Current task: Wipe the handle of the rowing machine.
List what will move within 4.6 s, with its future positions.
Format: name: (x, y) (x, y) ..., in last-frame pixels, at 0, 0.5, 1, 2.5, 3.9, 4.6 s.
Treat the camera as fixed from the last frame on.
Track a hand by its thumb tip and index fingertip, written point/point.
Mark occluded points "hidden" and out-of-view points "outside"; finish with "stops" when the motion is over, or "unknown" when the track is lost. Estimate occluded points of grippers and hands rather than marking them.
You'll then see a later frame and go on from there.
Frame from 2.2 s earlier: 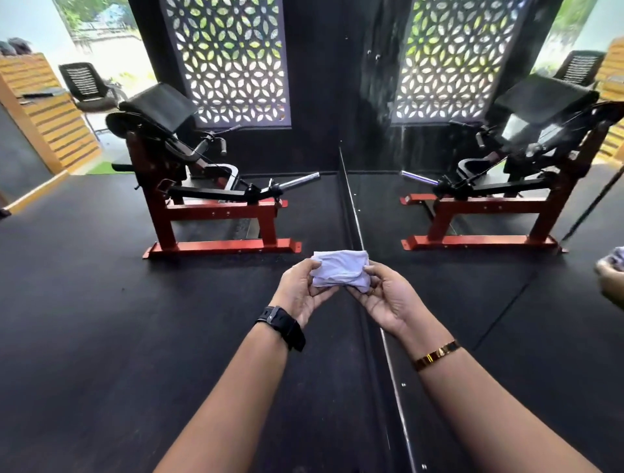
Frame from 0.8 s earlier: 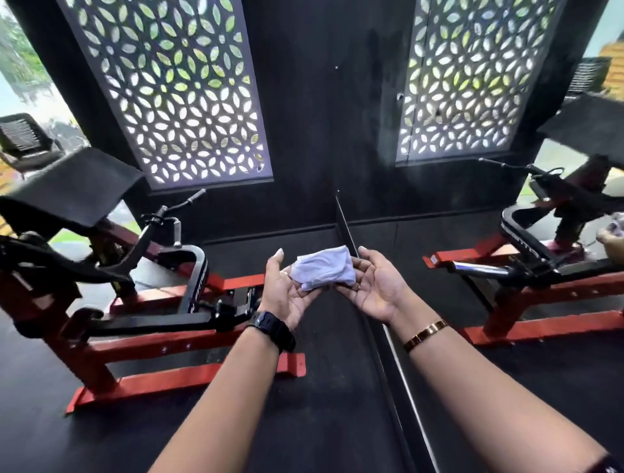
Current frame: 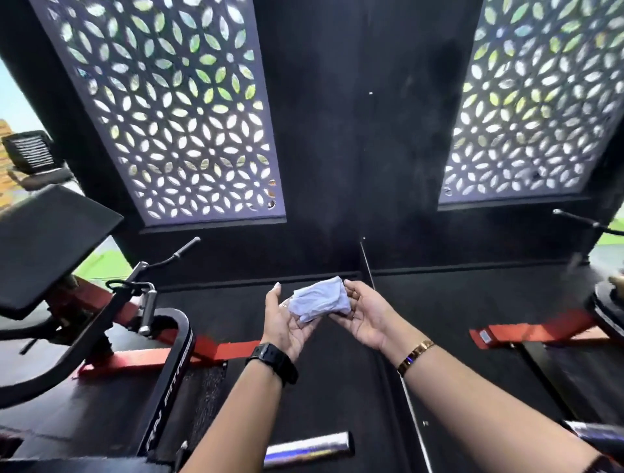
folded white wipe: (319, 298) (269, 257) (204, 260) (148, 258) (131, 309) (143, 323)
left hand: (281, 285)/(314, 294) (238, 254)/(264, 258) (173, 265)/(196, 264) (119, 266)/(143, 264) (111, 334)/(131, 335) (113, 333)/(139, 331)
right hand: (342, 284)/(334, 290) (283, 243)/(278, 246) (212, 245)/(207, 250) (154, 244)/(150, 249) (138, 302)/(125, 312) (148, 317)/(137, 325)

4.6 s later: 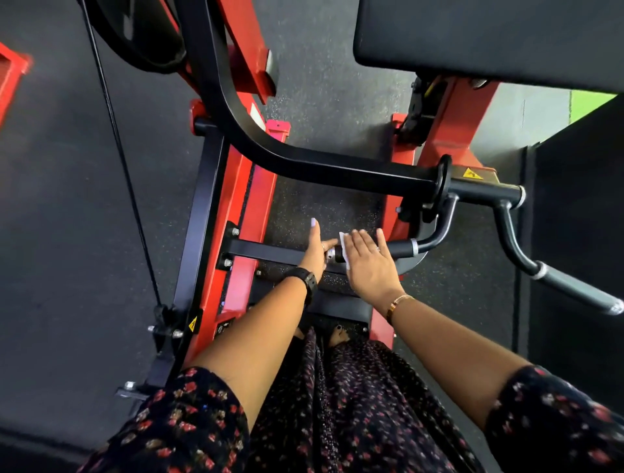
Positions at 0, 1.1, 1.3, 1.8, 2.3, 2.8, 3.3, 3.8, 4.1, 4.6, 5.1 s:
folded white wipe: (346, 250) (336, 256) (390, 250) (360, 258) (370, 254) (380, 250) (390, 246) (421, 244) (371, 244) hidden hidden
left hand: (311, 220)/(338, 243) (306, 223)/(325, 230) (339, 261)/(343, 240) (332, 269)/(340, 232) (335, 271)/(338, 229) (334, 273)/(338, 228) (343, 257)/(338, 226) (335, 265)/(342, 227) (331, 268)/(339, 226) stops
right hand: (351, 259)/(350, 236) (352, 271)/(336, 253) (396, 269)/(387, 241) (369, 280)/(361, 249) (350, 270)/(348, 241) (364, 256)/(361, 228) (393, 257)/(395, 228) (416, 262)/(421, 233) (369, 277)/(362, 249) (356, 243)/(369, 243) (375, 230)/(386, 241)

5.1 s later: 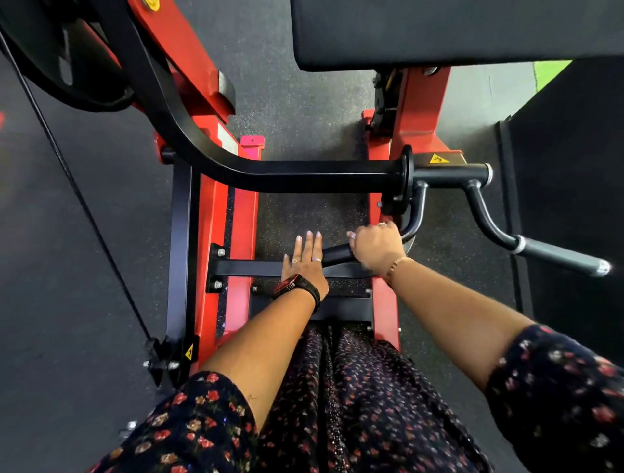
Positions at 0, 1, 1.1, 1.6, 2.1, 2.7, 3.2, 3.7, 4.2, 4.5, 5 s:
folded white wipe: hidden hidden hidden (342, 256) (312, 261) (343, 261) (370, 261) (337, 274) (414, 222) (348, 244) (352, 244)
left hand: (310, 275)/(314, 231) (314, 280)/(315, 233) (316, 281)/(316, 234) (314, 262)/(323, 244) (282, 242)/(299, 244) (280, 237)/(307, 245) (328, 271)/(337, 238) (325, 282)/(339, 245) (321, 286)/(339, 245) (326, 284)/(334, 241) (314, 287)/(323, 243)
right hand: (350, 230)/(365, 239) (360, 264)/(361, 245) (359, 243)/(370, 244) (343, 272)/(341, 250) (314, 288)/(309, 268) (324, 281)/(315, 272) (391, 282)/(368, 260) (348, 257)/(321, 257) (408, 231)/(417, 223) (338, 265)/(346, 244) (354, 247)/(365, 239)

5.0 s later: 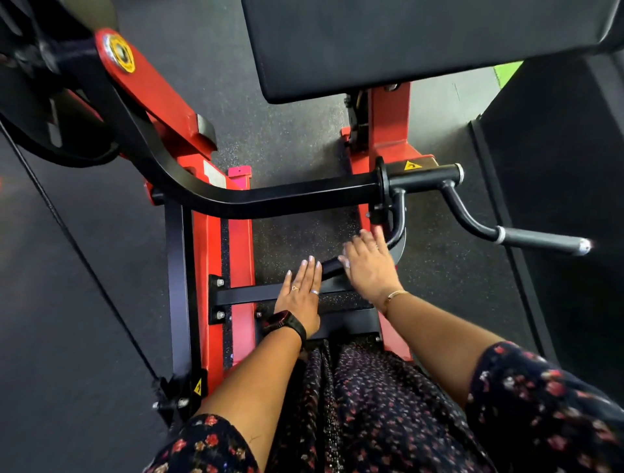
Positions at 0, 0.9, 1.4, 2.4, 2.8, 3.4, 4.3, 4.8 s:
folded white wipe: (342, 257) (350, 257) (330, 266) (313, 270) (357, 257) (353, 254) (327, 264) (374, 257)
left hand: (310, 303)/(314, 259) (306, 304)/(307, 259) (301, 291)/(300, 258) (294, 266)/(310, 269) (312, 298)/(311, 262) (303, 303)/(305, 257) (313, 302)/(303, 258) (307, 305)/(302, 257)
right hand: (343, 259)/(353, 250) (355, 278)/(349, 255) (319, 291)/(321, 274) (331, 290)/(312, 278) (361, 282)/(345, 252) (353, 252)/(362, 251) (325, 292)/(318, 267) (369, 282)/(363, 248)

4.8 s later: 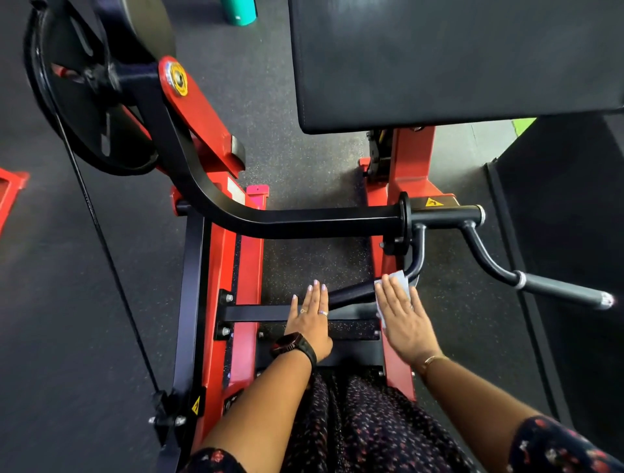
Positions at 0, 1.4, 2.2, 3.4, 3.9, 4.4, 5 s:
folded white wipe: (392, 290) (387, 308) (448, 360) outside (617, 303) (611, 288) (551, 282)
left hand: (320, 332)/(320, 282) (375, 302)/(378, 307) (425, 334)/(433, 339) outside (600, 271)/(617, 289) (573, 270)/(598, 269) (511, 307)/(524, 265)
right hand: (385, 315)/(381, 279) (393, 302)/(393, 298) (486, 374)/(481, 373) outside outside (617, 288)/(621, 282) (561, 296)/(566, 262)

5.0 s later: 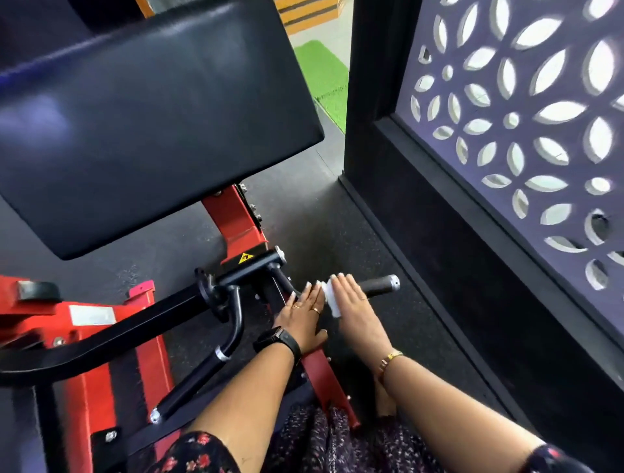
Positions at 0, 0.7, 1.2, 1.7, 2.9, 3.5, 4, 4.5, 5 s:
folded white wipe: (332, 296) (340, 295) (345, 287) (362, 277) (346, 285) (346, 290) (377, 296) (338, 299) (351, 286)
left hand: (325, 327)/(322, 284) (328, 315)/(323, 277) (326, 313)/(323, 279) (325, 316)/(323, 280) (320, 298)/(321, 276) (323, 300)/(323, 277) (329, 308)/(322, 272) (319, 308)/(324, 275) (328, 301)/(326, 275)
right hand: (343, 305)/(336, 274) (335, 321)/(331, 284) (344, 308)/(335, 283) (351, 298)/(349, 274) (330, 301)/(330, 283) (348, 302)/(343, 276) (392, 318)/(370, 290) (338, 328)/(325, 299) (339, 299)/(338, 277)

